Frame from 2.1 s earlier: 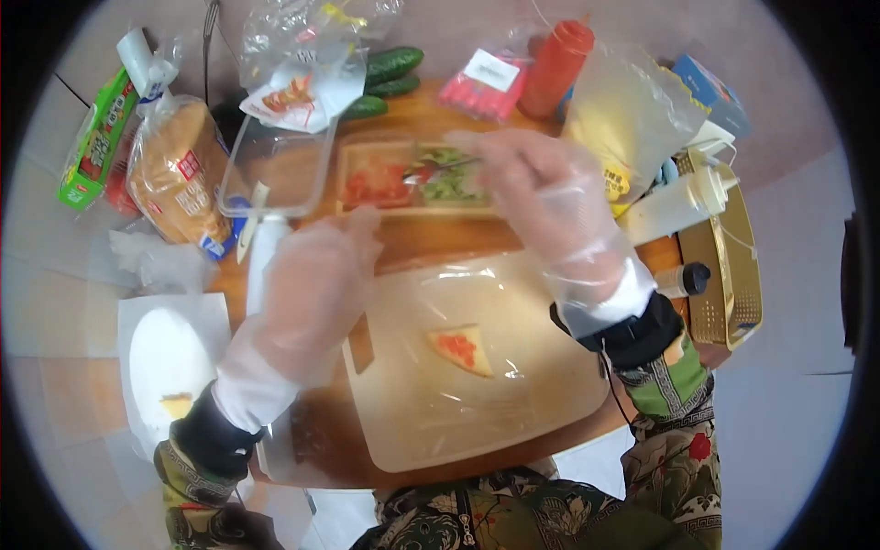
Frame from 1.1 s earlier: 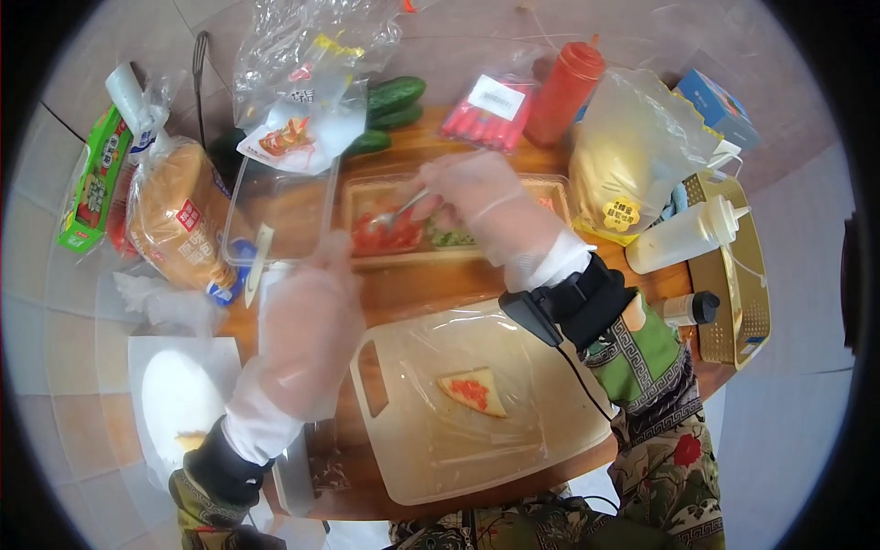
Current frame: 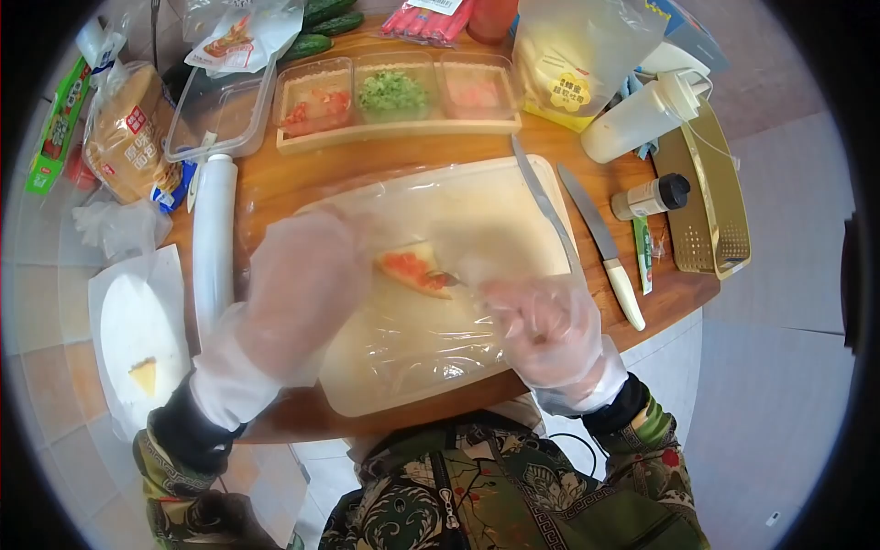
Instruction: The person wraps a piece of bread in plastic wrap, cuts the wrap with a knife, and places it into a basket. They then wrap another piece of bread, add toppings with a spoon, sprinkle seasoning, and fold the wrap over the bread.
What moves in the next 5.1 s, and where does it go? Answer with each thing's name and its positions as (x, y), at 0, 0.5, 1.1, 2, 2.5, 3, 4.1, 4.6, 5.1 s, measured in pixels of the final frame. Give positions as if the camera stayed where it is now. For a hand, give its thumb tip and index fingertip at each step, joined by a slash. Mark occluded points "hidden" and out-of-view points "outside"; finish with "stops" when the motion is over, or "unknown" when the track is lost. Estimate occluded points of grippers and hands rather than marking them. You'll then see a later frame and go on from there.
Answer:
small metal spoon: (459, 282) (455, 279) (459, 284) (458, 251) (458, 229) (432, 214) (431, 213) (436, 213) (430, 208)
all-metal table knife: (549, 209) (549, 209) (549, 209) (549, 209) (549, 209) (558, 221) (519, 269) (518, 284) (514, 288)
left hand: (365, 242)/(357, 221) (360, 243)/(352, 225) (360, 245)/(352, 227) (459, 253)/(447, 223) (454, 232)/(441, 234) (427, 209)/(409, 219) (430, 203)/(413, 215) (431, 204)/(414, 213) (426, 200)/(416, 205)
right hand: (508, 309)/(494, 293) (507, 340)/(492, 311) (520, 325)/(498, 304) (498, 259)/(491, 247) (570, 225)/(567, 181) (569, 248)/(572, 228) (590, 318)/(561, 277) (575, 329)/(553, 291) (568, 331)/(542, 284)

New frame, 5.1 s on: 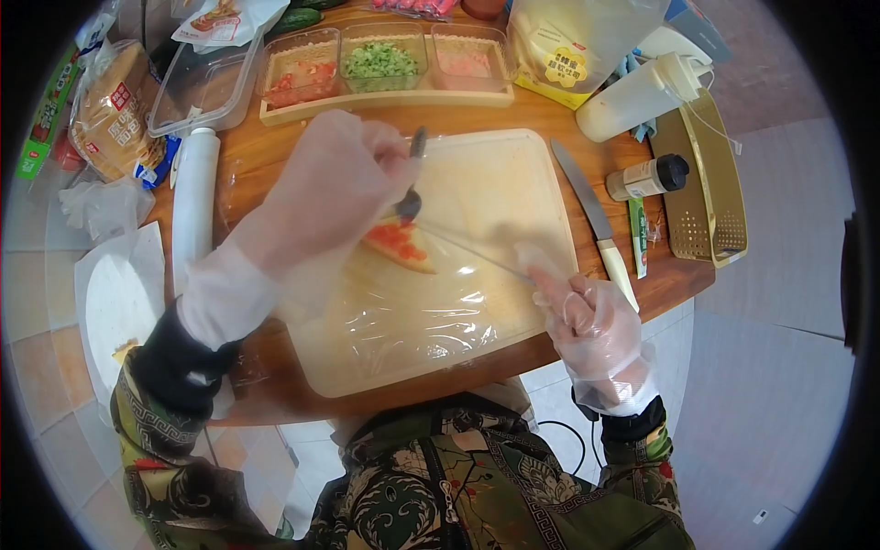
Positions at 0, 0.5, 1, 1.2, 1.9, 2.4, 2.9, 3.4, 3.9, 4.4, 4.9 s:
small metal spoon: (413, 176) (413, 173) (410, 167) (408, 165) (398, 160) (397, 160) (378, 154) (339, 54) (357, 34) hidden hidden
all-metal table knife: (502, 264) (501, 269) (500, 266) (500, 265) (498, 273) (510, 288) (515, 268) (528, 206) (530, 192) (525, 192) (522, 198)
left hand: (408, 166)/(398, 173) (410, 162)/(400, 173) (407, 160)/(395, 169) (405, 155)/(390, 161) (392, 152)/(379, 155) (392, 149)/(381, 154) (367, 146)/(358, 156) (328, 37)/(328, 58) (350, 7)/(338, 20) (344, 29)/(326, 41) (350, 19)/(343, 37)
right hand: (558, 312)/(532, 260) (559, 314)/(528, 265) (555, 312)/(529, 267) (557, 309)/(531, 266) (549, 318)/(529, 282) (560, 328)/(543, 296) (580, 320)/(556, 278) (580, 263)/(568, 223) (578, 242)/(568, 212) (571, 239)/(561, 210) (569, 251)/(558, 220)

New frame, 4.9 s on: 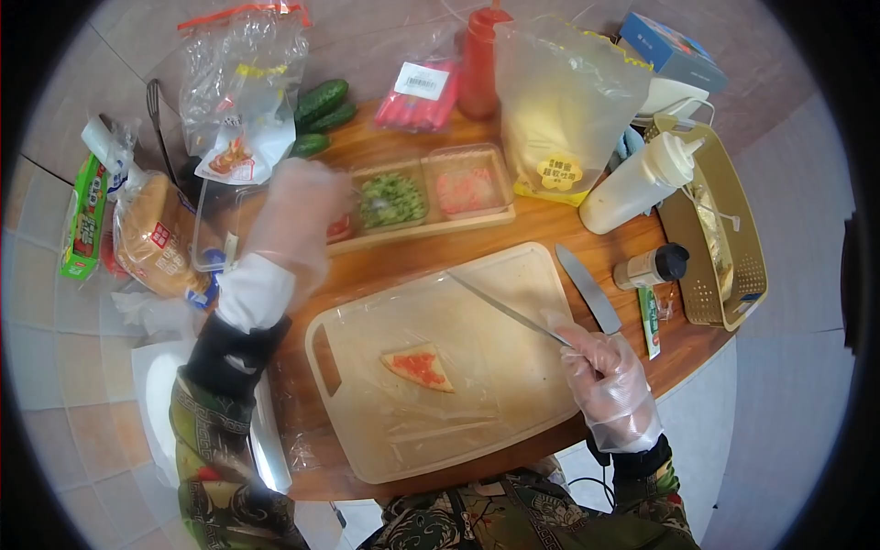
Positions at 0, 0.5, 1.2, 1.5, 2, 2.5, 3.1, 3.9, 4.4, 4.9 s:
small metal spoon: hidden hidden (350, 192) (353, 198) (384, 326) (385, 336) (395, 332) (392, 333) (384, 335) (384, 336)
all-metal table knife: (525, 320) (522, 327) (530, 322) (532, 327) (523, 369) (506, 386) (508, 388) (505, 390) stops
spoonful of diced cucumber: hidden hidden (382, 201) (387, 207) (418, 350) (415, 363) (420, 362) (416, 362) (408, 364) (408, 364)
left hand: (350, 172)/(347, 192) (345, 185)/(336, 206) (330, 182)/(326, 198) (321, 192)/(314, 209) (361, 323)/(344, 335) (378, 319)/(355, 338) (383, 322)/(372, 327) (381, 319)/(370, 329) (371, 320)/(354, 339) (373, 323)/(356, 339)
right hand: (569, 362)/(558, 336) (565, 370)/(557, 342) (568, 370)/(556, 342) (574, 375)/(560, 344) (570, 410)/(555, 380) (551, 419)/(541, 399) (555, 424)/(539, 400) (556, 427)/(541, 401) (551, 426)/(534, 401) (543, 422)/(528, 397)

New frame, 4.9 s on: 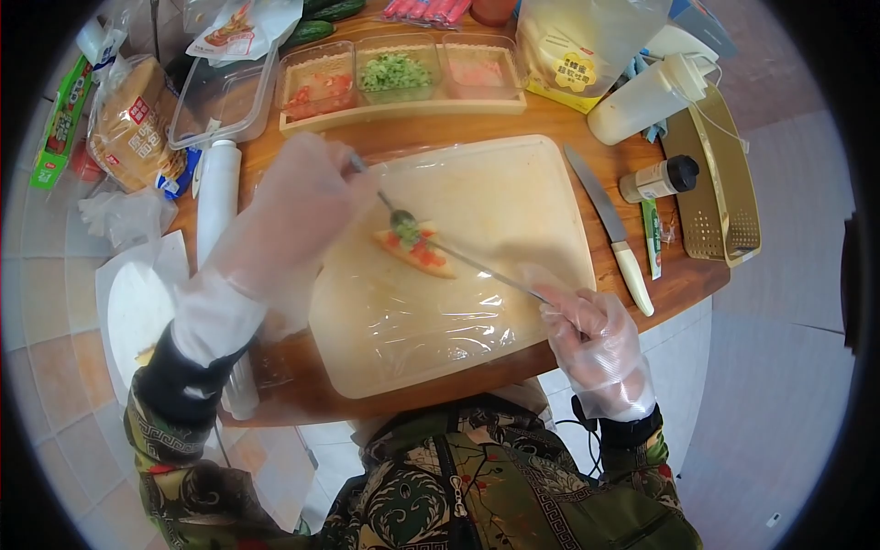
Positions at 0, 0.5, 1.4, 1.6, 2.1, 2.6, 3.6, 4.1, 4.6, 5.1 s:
small metal spoon: (384, 197) (375, 191) (381, 193) (389, 193) (386, 192) (374, 191) (353, 197) (349, 195) (340, 188) (330, 184)
all-metal table knife: (506, 279) (497, 282) (506, 272) (510, 275) (508, 279) (504, 279) (494, 277) (495, 274) (500, 267) (482, 240)
left hand: (373, 179)/(349, 200) (362, 175)/(341, 200) (368, 177)/(348, 201) (378, 178)/(355, 200) (375, 178)/(356, 200) (362, 174)/(338, 201) (339, 177)/(324, 200) (330, 177)/(314, 198) (326, 172)/(312, 194) (313, 170)/(299, 192)
right hand: (554, 323)/(539, 290) (552, 328)/(532, 288) (554, 316)/(539, 283) (557, 319)/(542, 286) (556, 323)/(542, 289) (553, 323)/(537, 288) (547, 321)/(528, 283) (547, 319)/(529, 280) (557, 315)/(530, 272) (566, 281)/(530, 244)

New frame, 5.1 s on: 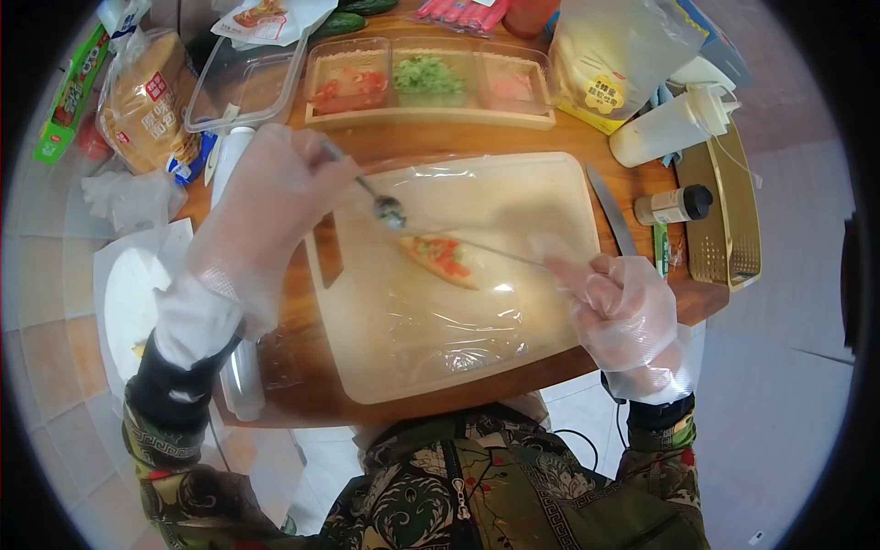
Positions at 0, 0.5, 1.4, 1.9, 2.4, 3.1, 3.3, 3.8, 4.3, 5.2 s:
small metal spoon: (366, 186) (365, 185) (366, 183) (365, 181) (365, 185) (377, 192) (391, 195) (436, 224) (432, 221) (433, 213)
all-metal table knife: (512, 256) (514, 262) (515, 269) (511, 255) (513, 263) (528, 267) (540, 273) (549, 287) stops
left hand: (349, 169)/(330, 190) (352, 167)/(329, 192) (351, 165)/(333, 187) (350, 162)/(332, 183) (354, 169)/(339, 189) (361, 173)/(341, 196) (378, 177)/(360, 198) (426, 208)/(402, 222) (418, 205)/(398, 221) (418, 197)/(400, 209)
right hand: (589, 300)/(559, 263) (580, 290)/(555, 273) (591, 320)/(554, 274) (591, 302)/(553, 258) (594, 306)/(550, 267) (602, 313)/(570, 280) (619, 329)/(593, 289) (619, 333)/(596, 300) (609, 335)/(584, 302) (611, 336)/(589, 301)

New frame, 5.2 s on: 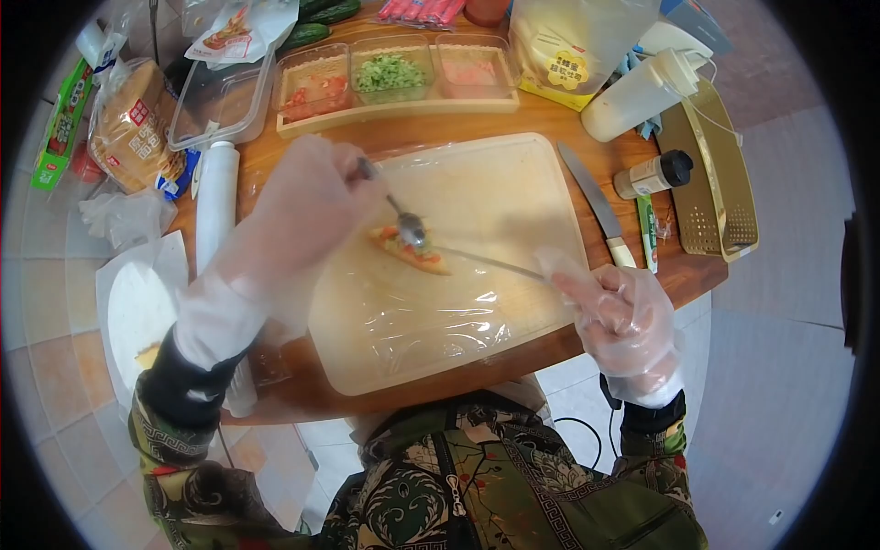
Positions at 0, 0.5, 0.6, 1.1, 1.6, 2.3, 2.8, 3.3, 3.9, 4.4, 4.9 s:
small metal spoon: (392, 202) (378, 191) (372, 188) (355, 178) (358, 176) (360, 180) (363, 185) (366, 186) (367, 186) (434, 50) hidden
all-metal table knife: (517, 269) (517, 273) (516, 273) (517, 278) (512, 273) (518, 275) (524, 287) (525, 287) (535, 289) (564, 229) (559, 204)
left hand: (375, 188)/(362, 201) (363, 177)/(345, 196) (357, 172)/(338, 190) (338, 168)/(319, 184) (343, 165)/(321, 186) (342, 166)/(324, 187) (344, 173)/(325, 192) (349, 173)/(328, 192) (349, 172)/(333, 190) (417, 33)/(396, 49) (462, 23)/(441, 26)
right hand: (592, 313)/(559, 276) (591, 316)/(557, 278) (589, 318)/(554, 279) (589, 319)/(554, 282) (586, 322)/(552, 281) (591, 326)/(566, 292) (589, 334)/(569, 305) (588, 332)/(566, 304) (595, 336)/(574, 309) (622, 284)/(611, 248) (615, 260)/(606, 223)

